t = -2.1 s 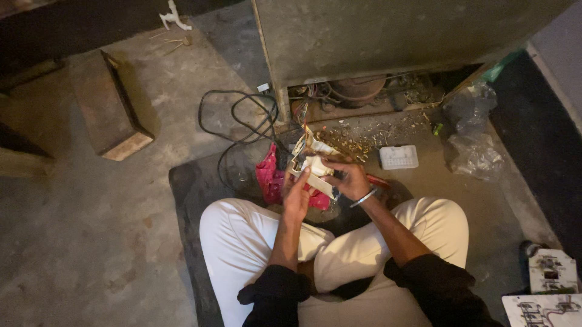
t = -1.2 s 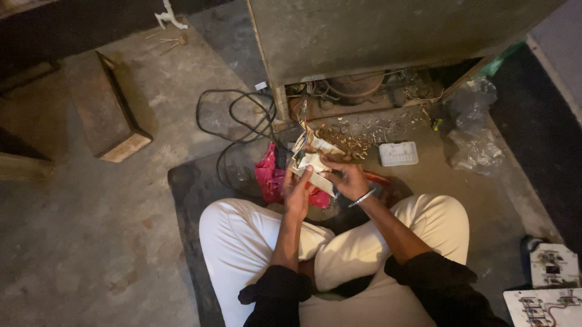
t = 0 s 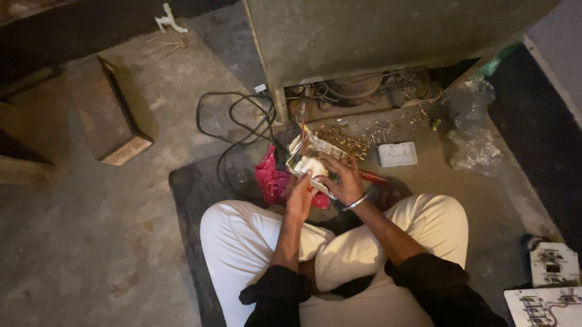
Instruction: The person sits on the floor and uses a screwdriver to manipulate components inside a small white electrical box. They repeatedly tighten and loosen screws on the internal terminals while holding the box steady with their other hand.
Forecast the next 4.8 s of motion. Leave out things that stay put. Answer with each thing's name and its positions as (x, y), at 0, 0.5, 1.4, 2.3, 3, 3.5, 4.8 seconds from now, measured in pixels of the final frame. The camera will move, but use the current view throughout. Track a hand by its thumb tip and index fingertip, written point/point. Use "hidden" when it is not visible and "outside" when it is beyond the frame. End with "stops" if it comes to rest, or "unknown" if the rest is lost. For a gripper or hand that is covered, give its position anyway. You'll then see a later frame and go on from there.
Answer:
white electrical box: (313, 163) (309, 162) (306, 160) (297, 163) (292, 164) (292, 163) (293, 159)
red-handled screwdriver: (374, 178) (374, 178) (374, 178) (345, 167) (343, 167) (340, 166) (344, 150)
left hand: (308, 173)/(307, 165) (310, 173)/(302, 166) (290, 170)/(301, 163) (280, 168)/(293, 162) (275, 170)/(286, 162) (274, 169)/(285, 163) (283, 170)/(282, 166)
right hand: (317, 180)/(322, 153) (320, 177)/(321, 151) (328, 176)/(326, 161) (353, 153)/(353, 147) (352, 155)/(353, 150) (353, 169)/(356, 166) (363, 172)/(365, 175)

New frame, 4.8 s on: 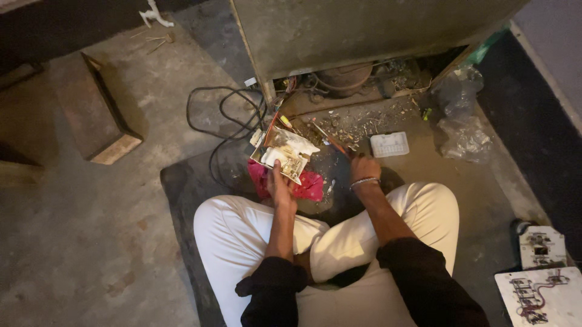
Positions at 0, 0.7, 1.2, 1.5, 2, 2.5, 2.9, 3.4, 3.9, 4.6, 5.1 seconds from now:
red-handled screwdriver: (336, 143) (341, 145) (350, 153) (345, 159) (344, 164) (345, 164) (344, 165) (344, 166) (344, 164) (342, 165) (327, 172)
left hand: (276, 164)/(275, 160) (284, 164)/(278, 161) (284, 167)/(280, 164) (282, 166)/(273, 166) (284, 166)/(272, 166) (283, 166)/(272, 165) (273, 166)/(277, 156) (290, 167)/(281, 159) (287, 168)/(278, 162) (290, 168)/(276, 162) (293, 170)/(279, 165)
right hand: (357, 164)/(359, 167) (356, 160)/(356, 149) (357, 158)/(362, 149) (358, 163)/(363, 154) (355, 167)/(361, 157) (353, 168)/(358, 157) (354, 169)/(359, 158) (354, 170)/(358, 159) (356, 169)/(362, 157) (353, 168)/(354, 158) (339, 173)/(334, 168)

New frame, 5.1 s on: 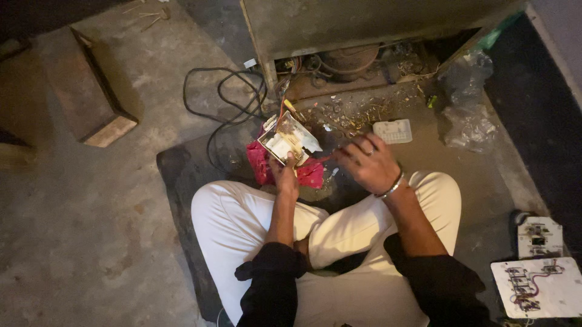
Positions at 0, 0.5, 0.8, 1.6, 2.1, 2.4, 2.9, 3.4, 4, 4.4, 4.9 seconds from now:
red-handled screwdriver: (327, 157) (307, 162) (302, 159) (305, 158) (300, 160) (304, 159) (306, 159) (314, 160) (306, 161) (305, 161) (312, 159)
left hand: (292, 155)/(278, 149) (295, 155)/(284, 151) (296, 154)/(296, 147) (293, 151)/(289, 143) (309, 159)/(307, 150) (311, 162)/(308, 149) (305, 162)/(302, 150) (313, 168)/(310, 152) (305, 166)/(309, 154) (308, 169)/(303, 149) (313, 170)/(310, 154)
right hand: (340, 159)/(335, 153) (318, 172)/(308, 164) (312, 166)/(306, 154) (314, 163)/(307, 139) (308, 166)/(303, 153) (312, 166)/(307, 152) (310, 167)/(314, 154) (315, 165)/(325, 154) (316, 167)/(311, 155) (313, 169)/(312, 158) (316, 168)/(319, 154)

